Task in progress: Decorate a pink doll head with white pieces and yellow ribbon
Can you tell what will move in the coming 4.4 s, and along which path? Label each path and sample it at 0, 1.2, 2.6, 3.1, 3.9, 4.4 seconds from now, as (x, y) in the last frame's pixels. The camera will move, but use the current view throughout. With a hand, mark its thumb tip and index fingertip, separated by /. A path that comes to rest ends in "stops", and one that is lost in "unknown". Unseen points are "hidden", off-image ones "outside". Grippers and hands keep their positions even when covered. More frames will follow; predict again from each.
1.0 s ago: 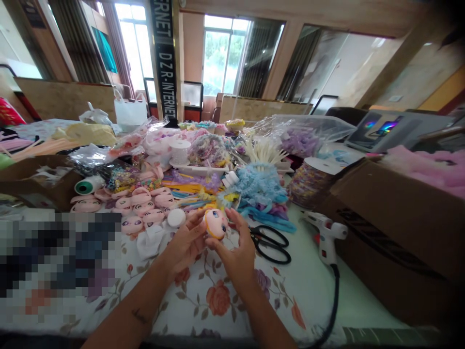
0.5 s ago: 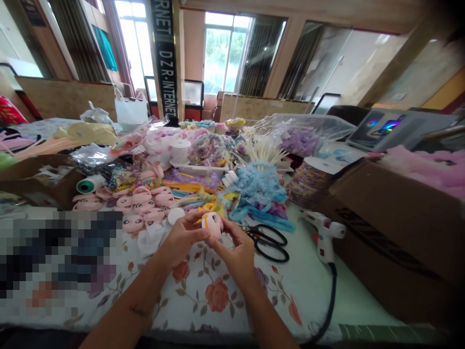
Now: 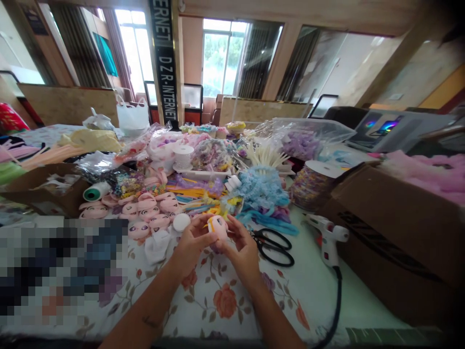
pink doll head with yellow ribbon: (217, 229) (221, 239) (210, 241) (207, 230) stops
left hand: (217, 233)/(214, 216) (220, 258)/(218, 227) (207, 242)/(216, 225) (198, 221)/(207, 221) (204, 227)/(209, 219) (199, 225)/(202, 219)
right hand: (217, 240)/(227, 216) (218, 254)/(225, 225) (211, 252)/(218, 225) (213, 243)/(219, 225) (211, 244)/(216, 229) (209, 243)/(213, 230)

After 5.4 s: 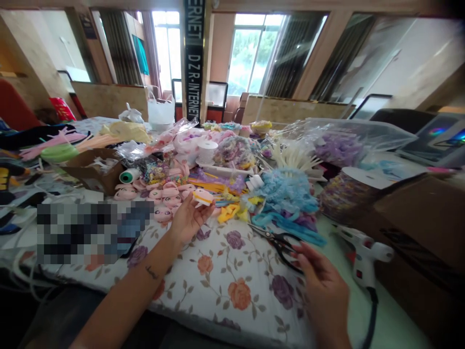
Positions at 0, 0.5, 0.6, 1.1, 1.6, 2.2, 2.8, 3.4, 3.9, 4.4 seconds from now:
pink doll head with yellow ribbon: (203, 198) (215, 208) (218, 209) (196, 192) (216, 213) (224, 227) (222, 226) (223, 227) (220, 226) (222, 235)
left hand: (194, 192)/(203, 193) (210, 205)/(210, 198) (215, 211)/(212, 201) (190, 192)/(191, 191) (211, 208)/(218, 202) (220, 221)/(226, 212) (219, 221)/(224, 212) (220, 221)/(225, 211) (218, 220)/(224, 209) (216, 224)/(227, 215)
right hand: (298, 253)/(298, 244) (261, 251)/(258, 245) (236, 240)/(233, 233) (279, 234)/(274, 227) (283, 256)/(277, 252) (299, 200)/(303, 187) (296, 189)/(300, 186) (317, 189)/(315, 188) (324, 177)/(324, 170) (292, 192)/(291, 185)

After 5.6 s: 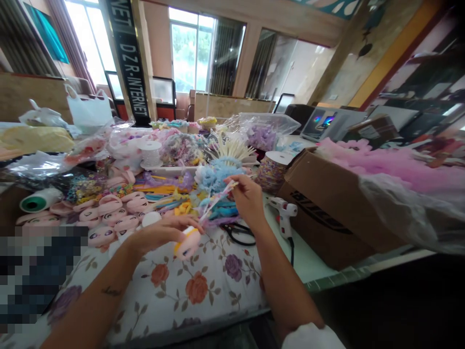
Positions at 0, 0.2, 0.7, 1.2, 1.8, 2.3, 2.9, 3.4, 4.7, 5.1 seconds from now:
pink doll head with yellow ribbon: (187, 243) (196, 231) (166, 191) (198, 213) (194, 191) (217, 182) (208, 176) (197, 172) (209, 185) (217, 221)
pastel lace ribbon strand: (217, 201) (224, 190) (202, 186) (215, 176) (231, 153) (224, 149) (227, 146) (222, 157) (264, 138) (229, 185)
bunch of blue pipe cleaners: (224, 210) (224, 210) (211, 209) (222, 200) (219, 185) (228, 189) (227, 192) (224, 194) (228, 191) (215, 186)
left hand: (185, 234)/(199, 230) (202, 228)/(211, 221) (158, 180)/(183, 175) (202, 207)/(209, 204) (201, 187)/(202, 185) (217, 175)/(222, 167) (208, 169)/(219, 163) (192, 164)/(205, 158) (211, 179)/(215, 177) (212, 221)/(231, 203)
right hand: (229, 183)/(223, 183) (245, 164)/(240, 166) (220, 189)/(217, 169) (224, 160)/(222, 165) (251, 133)/(252, 140) (237, 123)/(238, 135) (230, 125)/(234, 135) (219, 163)/(221, 159) (289, 98)/(286, 111) (237, 168)/(237, 177)

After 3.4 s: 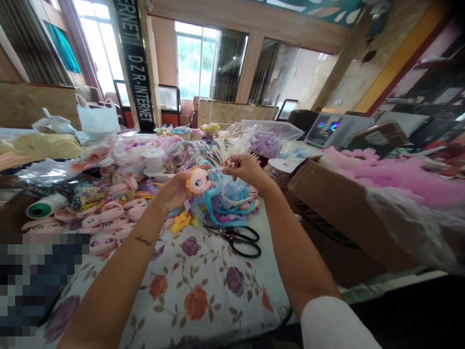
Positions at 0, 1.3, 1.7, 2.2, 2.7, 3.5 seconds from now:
pink doll head with yellow ribbon: (198, 181) (211, 194) (216, 236) (161, 235) (113, 234) (168, 254)
pastel lace ribbon strand: (224, 167) (265, 149) (227, 199) (180, 211) (215, 229) (236, 232)
bunch of blue pipe cleaners: (225, 205) (230, 201) (217, 196) stops
left hand: (193, 173)/(207, 167) (213, 188)/(216, 185) (211, 236)/(231, 216) unknown
right hand: (221, 172)/(223, 168) (291, 110)/(288, 122) (237, 182)/(238, 190) (224, 218)/(221, 215) (233, 216)/(230, 224) (224, 264)/(216, 273)

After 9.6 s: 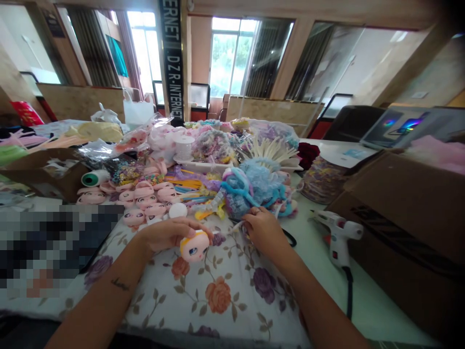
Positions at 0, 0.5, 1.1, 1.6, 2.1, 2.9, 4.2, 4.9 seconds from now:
pink doll head with yellow ribbon: (194, 246) (184, 218) (203, 213) (218, 224) (212, 225) (208, 220) (213, 227) (211, 226)
pastel lace ribbon strand: (234, 230) (208, 237) (266, 230) stops
left hand: (195, 235)/(211, 236) (186, 206)/(196, 203) (200, 215)/(202, 198) (217, 240)/(219, 210) (211, 225)/(213, 209) (208, 222)/(210, 203) (211, 230)/(215, 213) (209, 227)/(213, 213)
right hand: (248, 222)/(240, 221) (218, 236)/(210, 235) (222, 220)/(220, 211) (215, 234)/(217, 214) (217, 238)/(217, 208) (337, 259)/(348, 250) (210, 241)/(212, 209) (207, 242)/(211, 208)

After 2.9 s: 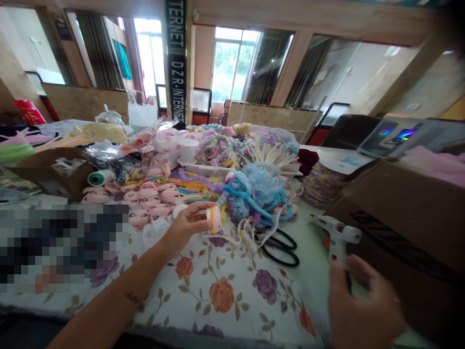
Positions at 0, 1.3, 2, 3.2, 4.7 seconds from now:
left hand: (214, 222)/(215, 204) (217, 230)/(220, 214) (215, 227)/(218, 214) (215, 228)/(219, 211) (212, 225)/(218, 209)
right hand: (337, 261)/(348, 252) (215, 241)/(217, 210) (213, 241)/(216, 209) (212, 240)/(217, 210) (209, 238)/(217, 209)

